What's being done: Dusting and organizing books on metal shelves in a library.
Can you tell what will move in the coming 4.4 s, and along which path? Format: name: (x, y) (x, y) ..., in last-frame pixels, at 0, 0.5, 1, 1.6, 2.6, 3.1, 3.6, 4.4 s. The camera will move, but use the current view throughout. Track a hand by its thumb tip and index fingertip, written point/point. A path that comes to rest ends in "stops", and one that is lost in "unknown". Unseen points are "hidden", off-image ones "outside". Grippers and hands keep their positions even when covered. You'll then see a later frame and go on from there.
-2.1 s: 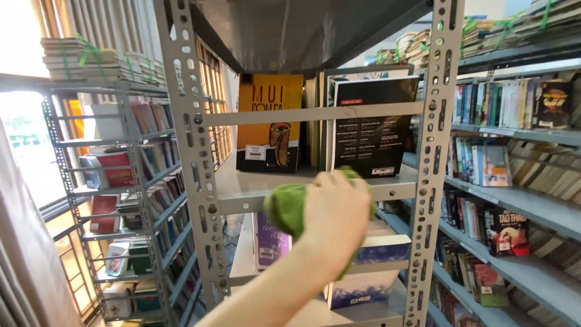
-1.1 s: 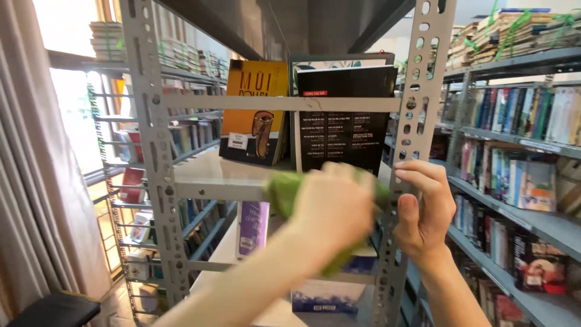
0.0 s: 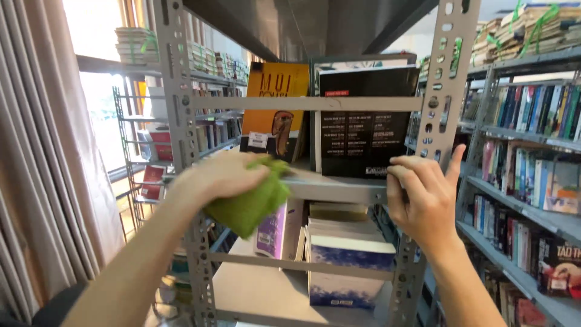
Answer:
green cleaning cloth: (249, 198) (267, 201) outside outside (244, 285) (244, 265) (270, 259) (270, 293)
left hand: (270, 172)/(273, 159) (298, 206)/(303, 182) outside/(230, 315) outside (252, 288)/(267, 285) (249, 298)/(267, 287) (271, 304)/(300, 294) (253, 315)/(278, 321)
right hand: (393, 173)/(392, 170) (400, 175)/(398, 173) (428, 247)/(426, 242) outside outside outside (250, 310)/(253, 309) (228, 304)/(216, 295)

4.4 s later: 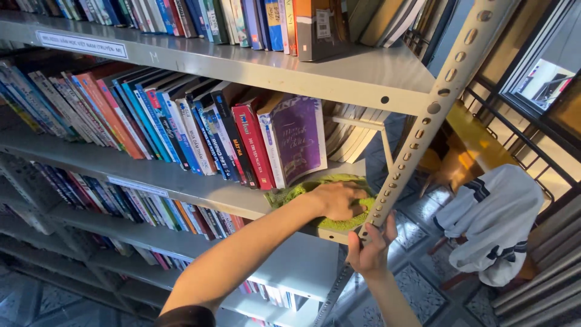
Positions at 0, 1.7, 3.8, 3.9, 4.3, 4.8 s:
green cleaning cloth: (327, 202) (203, 183) (52, 149) (44, 153) (109, 186) outside
left hand: (365, 208)/(368, 192) (223, 193)/(212, 175) (47, 148)/(40, 137) (38, 145)/(30, 136) (117, 188)/(105, 179) outside

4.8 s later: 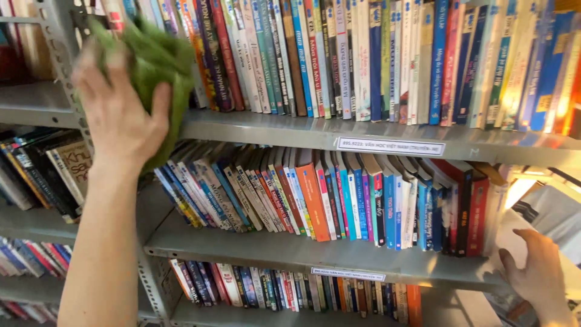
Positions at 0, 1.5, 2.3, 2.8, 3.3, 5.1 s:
green cleaning cloth: (153, 86) (288, 133) (398, 151) (438, 143) (554, 144) (551, 119)
left hand: (158, 84)/(119, 49) (317, 138)/(309, 111) (476, 151)/(457, 124) (461, 147)/(457, 118) outside outside/(568, 102)
right hand: (503, 252)/(519, 237) (491, 241)/(507, 221) (489, 249)/(504, 229) (470, 249)/(484, 234) (457, 245)/(466, 228) unknown

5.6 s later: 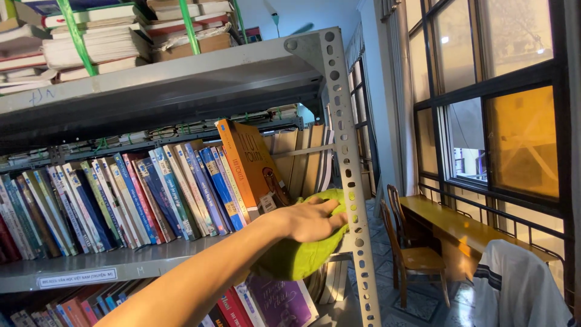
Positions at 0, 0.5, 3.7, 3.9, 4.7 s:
green cleaning cloth: (304, 238) (328, 228) outside outside outside
left hand: (347, 215)/(348, 204) (360, 217)/(355, 204) outside outside outside

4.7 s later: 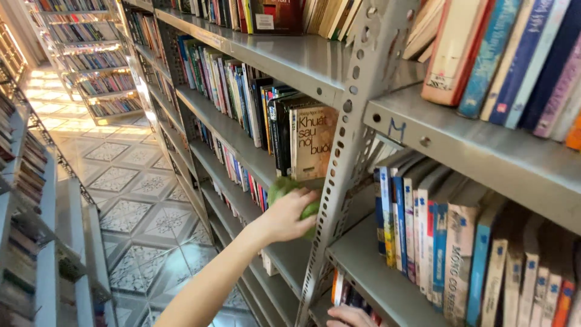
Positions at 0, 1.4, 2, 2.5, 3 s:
green cleaning cloth: (292, 202) (331, 219) (323, 202) (275, 192) (255, 159)
left hand: (318, 220)/(319, 192) (337, 229)/(356, 210) (331, 228)/(349, 214) (268, 211)/(276, 193) (262, 190)/(265, 165)

